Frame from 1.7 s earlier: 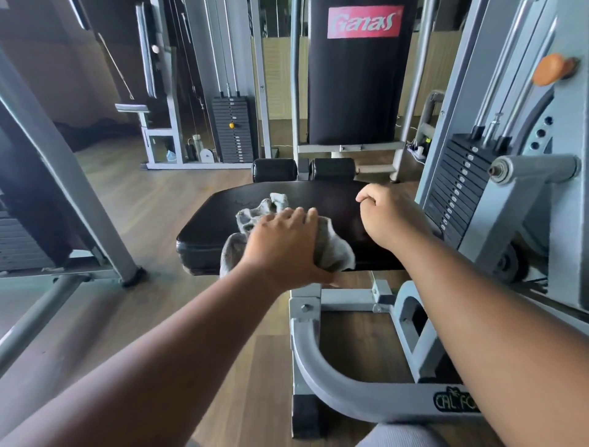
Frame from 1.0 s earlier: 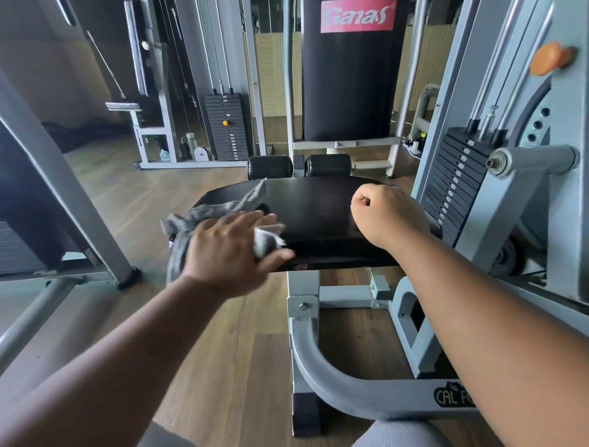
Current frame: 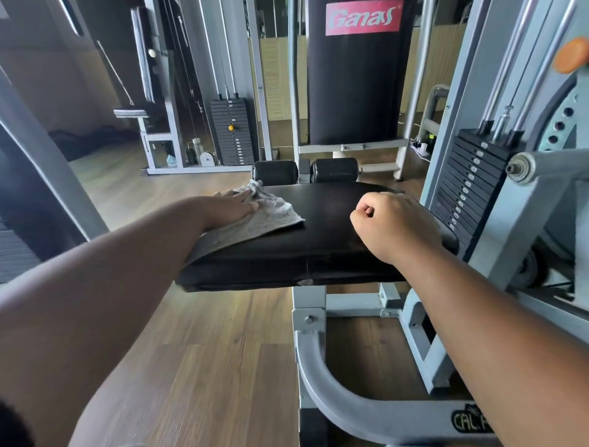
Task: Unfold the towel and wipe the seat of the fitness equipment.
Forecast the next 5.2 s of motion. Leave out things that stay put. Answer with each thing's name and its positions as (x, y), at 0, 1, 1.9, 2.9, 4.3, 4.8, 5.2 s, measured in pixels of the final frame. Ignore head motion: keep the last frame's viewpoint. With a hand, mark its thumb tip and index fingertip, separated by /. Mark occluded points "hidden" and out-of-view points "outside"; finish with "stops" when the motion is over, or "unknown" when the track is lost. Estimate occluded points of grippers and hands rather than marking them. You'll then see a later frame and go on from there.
gray towel: (256, 218) (279, 242) (337, 177) (275, 236) (317, 194) (308, 233) (213, 206)
left hand: (260, 204)/(249, 192) (285, 238)/(285, 209) (327, 145)/(322, 153) (229, 219)/(227, 209) (223, 224)/(218, 221) (223, 230)/(218, 226) (46, 227)/(50, 241)
right hand: (364, 209)/(362, 218) (364, 209)/(359, 219) (386, 180)/(381, 177) (273, 221)/(265, 207) (323, 189)/(320, 182) (323, 230)/(309, 231) (231, 197)/(213, 200)

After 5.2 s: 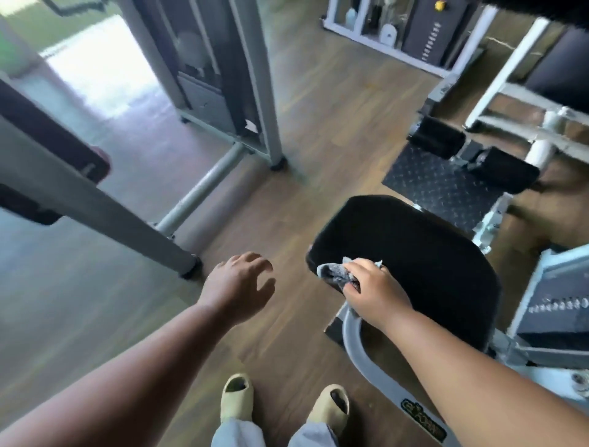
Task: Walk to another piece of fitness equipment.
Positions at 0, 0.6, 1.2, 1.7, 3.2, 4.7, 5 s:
gray towel: (341, 275) outside outside outside outside outside outside
left hand: (274, 278)/(272, 270) outside unknown
right hand: (350, 283)/(343, 263) outside unknown

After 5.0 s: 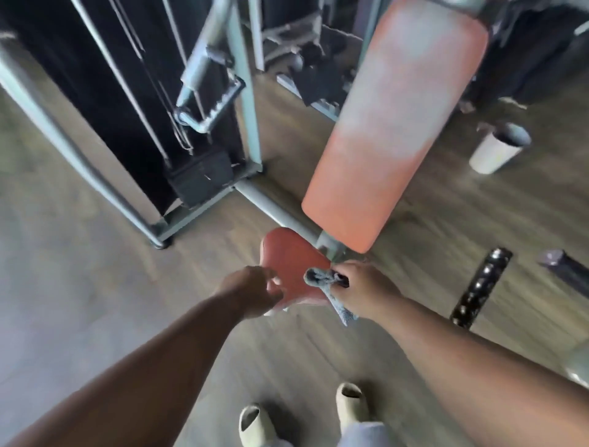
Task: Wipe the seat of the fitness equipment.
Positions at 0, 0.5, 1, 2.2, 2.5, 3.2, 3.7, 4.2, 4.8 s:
gray towel: (329, 287) (317, 301) (314, 272) (317, 279) (296, 280) (323, 280) (311, 264) (308, 258) (294, 244)
left hand: (284, 286)/(280, 273) (271, 293)/(268, 279) (274, 281)/(264, 266) (270, 284)/(265, 269) stops
right hand: (333, 283)/(334, 277) (323, 295)/(326, 299) (310, 279)/(312, 265) (317, 283)/(315, 270) (300, 291)/(297, 278) (322, 284)/(321, 271) (310, 265)/(308, 253) (309, 259)/(305, 246) (294, 247)/(289, 235)

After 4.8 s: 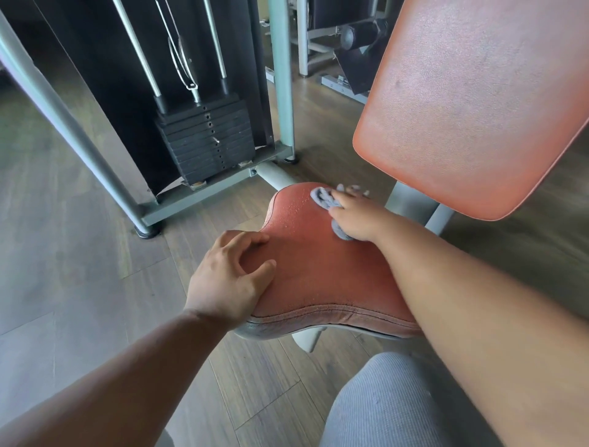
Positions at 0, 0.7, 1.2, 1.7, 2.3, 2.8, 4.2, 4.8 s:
gray towel: (333, 205) (296, 205) (314, 202) (313, 210) (293, 204) (290, 193) (305, 229) (307, 224)
left hand: (271, 261)/(270, 237) (268, 260)/(268, 237) (267, 259)/(269, 237) (267, 259)/(269, 237) (267, 260)/(270, 239) (267, 259)/(271, 238) (262, 259)/(269, 239) (272, 269)/(257, 239)
right hand: (333, 207)/(325, 189) (303, 207)/(291, 190) (317, 207)/(305, 188) (311, 211)/(301, 191) (293, 215)/(282, 195) (289, 201)/(283, 188) (310, 235)/(297, 214) (308, 225)/(298, 208)

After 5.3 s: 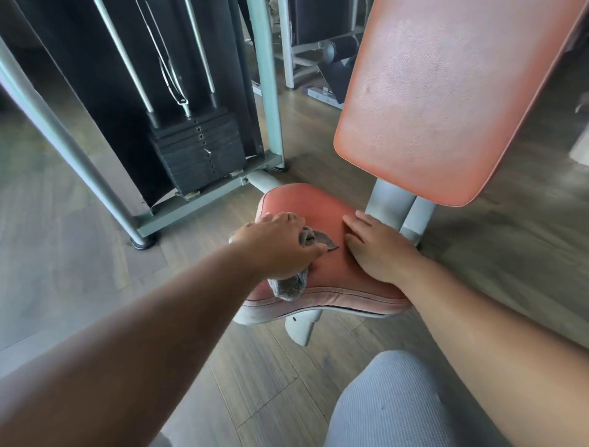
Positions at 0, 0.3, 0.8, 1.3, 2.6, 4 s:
gray towel: (296, 258) (296, 269) (294, 276) (299, 280) (290, 217) (254, 259)
left hand: (325, 242)/(302, 227) (313, 299)/(297, 237) (306, 303)/(290, 236) (306, 303)/(301, 253) (309, 209)/(304, 190) (280, 284)/(248, 238)
right hand: (350, 231)/(344, 213) (355, 232)/(344, 214) (359, 231)/(345, 213) (363, 231)/(347, 214) (317, 220)/(321, 196) (317, 218)/(321, 196)

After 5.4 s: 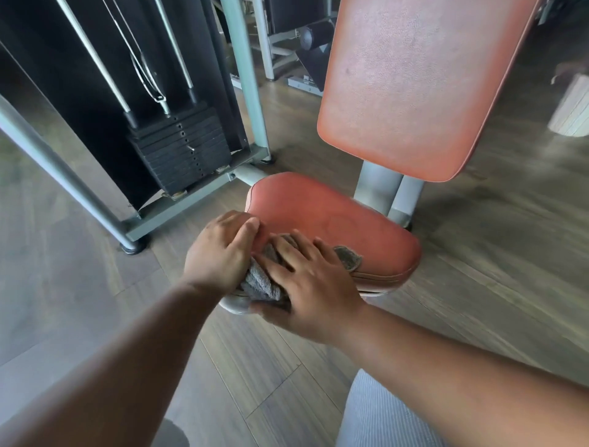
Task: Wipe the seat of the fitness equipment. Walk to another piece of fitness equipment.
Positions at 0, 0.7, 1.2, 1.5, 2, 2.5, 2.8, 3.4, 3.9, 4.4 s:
gray towel: (276, 272) (334, 243) (309, 218) (344, 229) (308, 200) (286, 191) (287, 231) (295, 233) hidden hidden
left hand: (250, 218)/(265, 230) (262, 225)/(267, 231) (266, 237)/(265, 232) (266, 236)/(264, 230) (262, 239)/(263, 229) (260, 239)/(262, 230) (260, 242)/(254, 235) (241, 231)/(239, 227) unknown
right hand: (261, 303)/(263, 256) (320, 229)/(327, 211) (301, 213)/(299, 199) (335, 215)/(328, 196) (296, 191)/(292, 185) (286, 187)/(283, 182) (282, 222)/(271, 201) (290, 207)/(301, 197) unknown

